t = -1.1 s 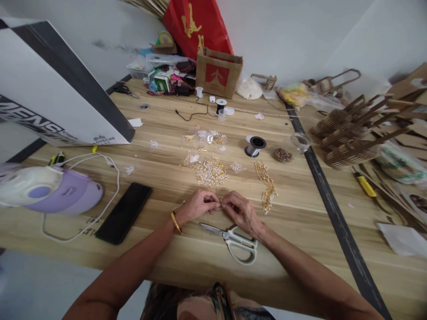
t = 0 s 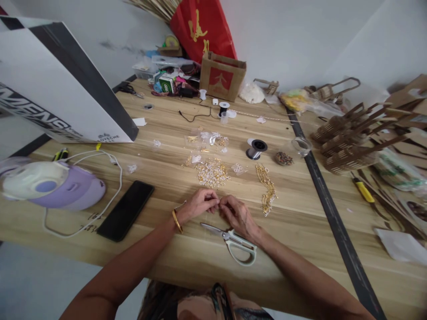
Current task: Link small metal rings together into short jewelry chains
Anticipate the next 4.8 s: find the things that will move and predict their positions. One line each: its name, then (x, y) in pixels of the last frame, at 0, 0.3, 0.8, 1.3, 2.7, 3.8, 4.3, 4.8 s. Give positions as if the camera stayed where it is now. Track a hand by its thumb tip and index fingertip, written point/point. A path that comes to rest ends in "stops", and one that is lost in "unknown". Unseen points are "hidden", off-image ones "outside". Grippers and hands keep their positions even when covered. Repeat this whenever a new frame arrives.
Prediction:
left hand: (223, 202)/(217, 205) (224, 202)/(218, 204) (223, 197)/(216, 201) (221, 193)/(215, 199) (221, 194)/(215, 198) (223, 206)/(220, 204) stops

